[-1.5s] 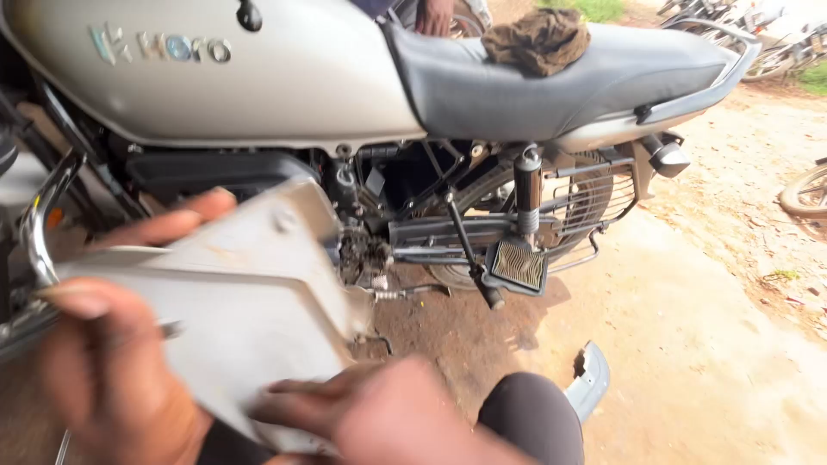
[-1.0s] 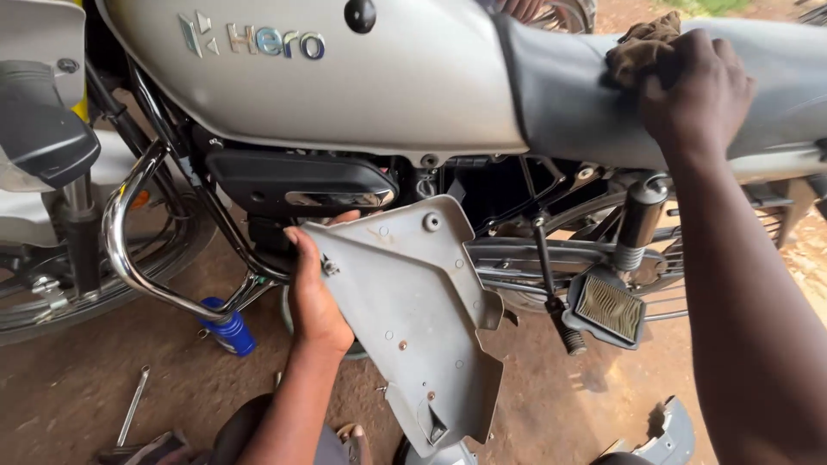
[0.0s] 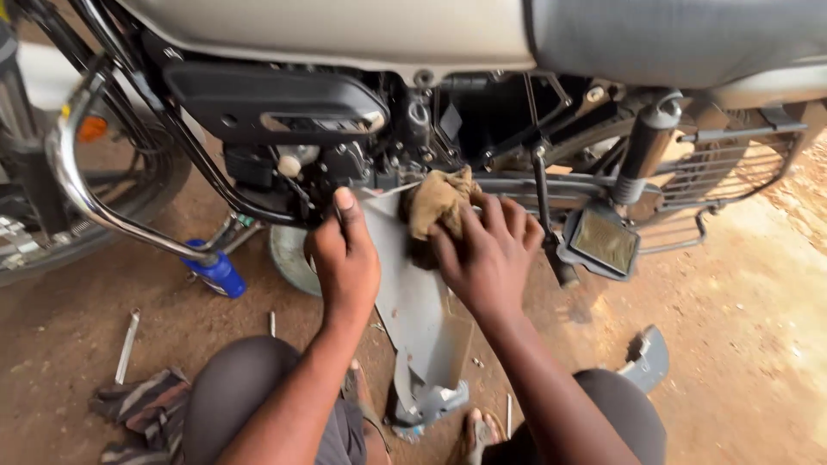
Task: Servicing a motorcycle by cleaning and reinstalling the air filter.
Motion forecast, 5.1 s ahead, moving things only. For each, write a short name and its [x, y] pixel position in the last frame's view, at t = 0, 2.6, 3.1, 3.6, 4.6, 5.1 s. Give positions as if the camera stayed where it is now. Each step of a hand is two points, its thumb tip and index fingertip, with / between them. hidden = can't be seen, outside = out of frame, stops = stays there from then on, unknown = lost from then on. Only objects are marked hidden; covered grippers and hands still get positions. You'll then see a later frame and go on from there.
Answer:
silver motorcycle side cover: [416, 300] outside outside stops
brown rag: [439, 209] hidden hidden [380, 453] stops
pleated air filter with black frame: [602, 242] hidden hidden [479, 281] outside outside
left hand: [344, 192]/[358, 238] [293, 448]/[261, 430] outside outside outside outside

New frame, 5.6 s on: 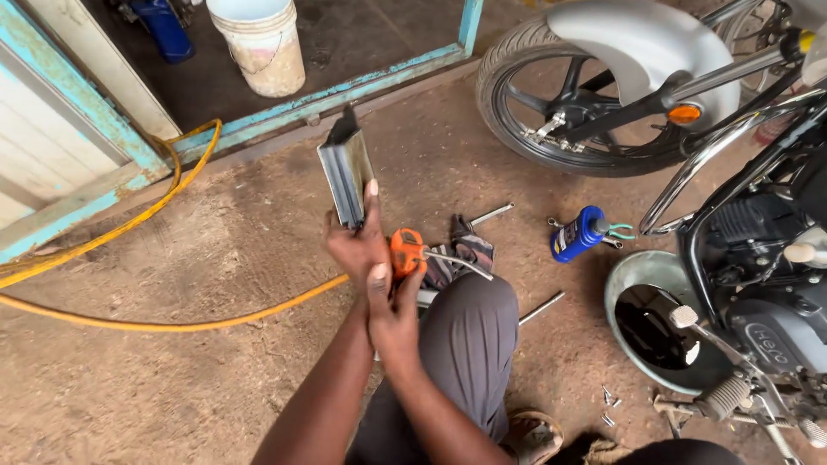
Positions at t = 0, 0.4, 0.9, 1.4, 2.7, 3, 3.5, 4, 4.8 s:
pleated air filter with black frame: [346, 171] [340, 199] [107, 195] [23, 293] [106, 375] [86, 367] [99, 382] [131, 368] [139, 377]
orange air blow gun with hose: [407, 253] [385, 309] [415, 288] [241, 361] [232, 363] [218, 377] [232, 373] [255, 370] [274, 369]
left hand: [370, 199]/[366, 203] [338, 216]/[342, 222] [53, 204]/[9, 184] outside [74, 390]/[39, 366] [69, 388]/[35, 364] [68, 397]/[38, 376] [114, 390]/[83, 370] [106, 392]/[82, 371]
right hand: [390, 270]/[404, 250] [377, 338]/[377, 273] [454, 254]/[400, 226] [240, 361]/[220, 322] [228, 375]/[228, 354] [229, 376]/[226, 349] [232, 382]/[232, 356] [263, 375]/[268, 361] [276, 362]/[281, 340]

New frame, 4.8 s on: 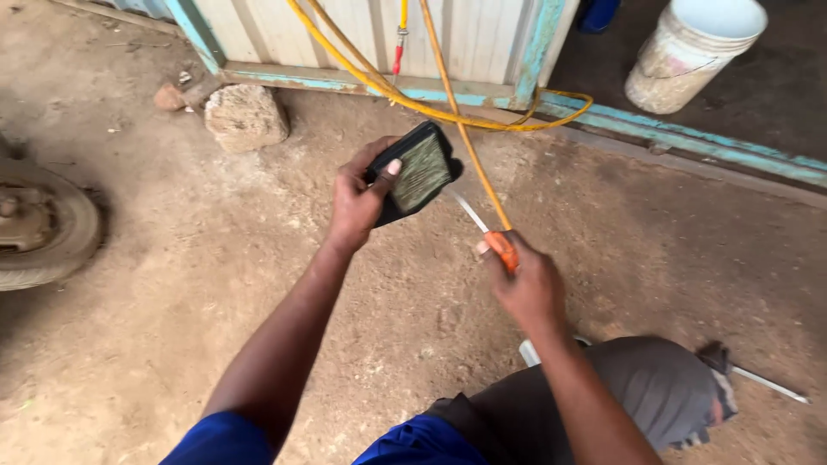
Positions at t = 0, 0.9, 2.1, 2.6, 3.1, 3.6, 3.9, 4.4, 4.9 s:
orange air blow gun with hose: [500, 249] [479, 259] [466, 256] [477, 243] [491, 243] [500, 227] [493, 224] [467, 248] [463, 253]
right hand: [483, 247]/[494, 238] [459, 259]/[469, 249] [453, 252]/[463, 245] [456, 240]/[465, 231] [469, 236]/[482, 233] [476, 224]/[489, 221] [476, 235]/[488, 223] [453, 248]/[462, 235] [452, 253]/[462, 239]

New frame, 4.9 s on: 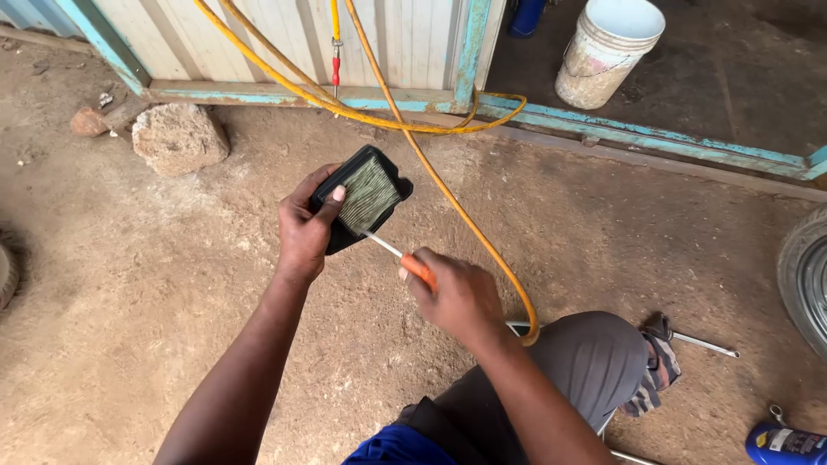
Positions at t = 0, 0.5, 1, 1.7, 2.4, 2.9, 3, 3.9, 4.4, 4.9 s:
pleated air filter with black frame: [363, 196] [357, 193] [367, 239] [352, 239] [623, 251] outside outside outside outside outside
orange air blow gun with hose: [417, 270] [427, 270] [446, 273] [459, 251] [455, 344] hidden hidden hidden hidden hidden
left hand: [341, 190]/[338, 168] [336, 191]/[331, 169] [360, 282]/[395, 276] [350, 270]/[371, 251] [590, 231]/[593, 210] outside outside outside outside outside
right hand: [413, 268]/[421, 253] [418, 275]/[427, 264] [430, 277]/[436, 265] [447, 271]/[449, 253] [694, 310]/[693, 283] outside outside unknown

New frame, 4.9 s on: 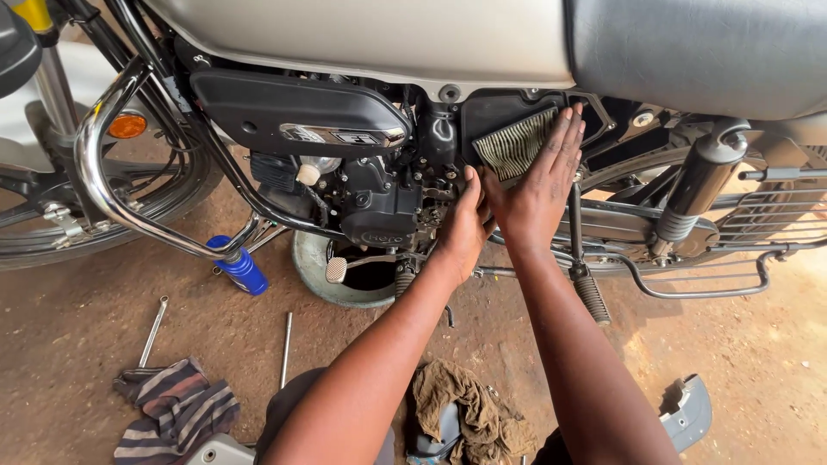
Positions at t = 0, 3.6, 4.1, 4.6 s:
pleated air filter with black frame: [514, 139] [476, 156] [486, 130] [506, 131]
left hand: [466, 172]/[486, 165] [509, 140]/[478, 148] [528, 144]/[475, 157] [521, 148]/[471, 161]

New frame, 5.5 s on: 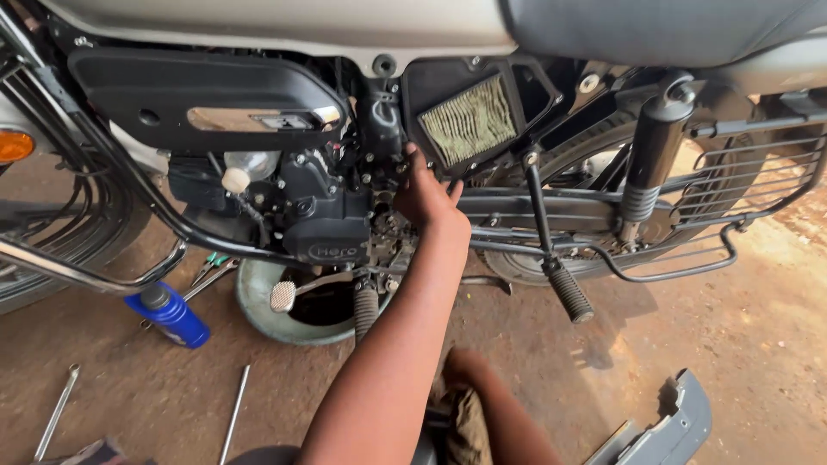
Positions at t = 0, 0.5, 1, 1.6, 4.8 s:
brown rag: [465, 420] [504, 373] [504, 373] [504, 373] hidden
left hand: [406, 148]/[423, 156] [423, 158]/[430, 161] [227, 368]/[242, 351] outside outside
right hand: [458, 389]/[459, 384] [401, 377]/[400, 360] [394, 357]/[393, 352] [409, 335]/[400, 331] unknown

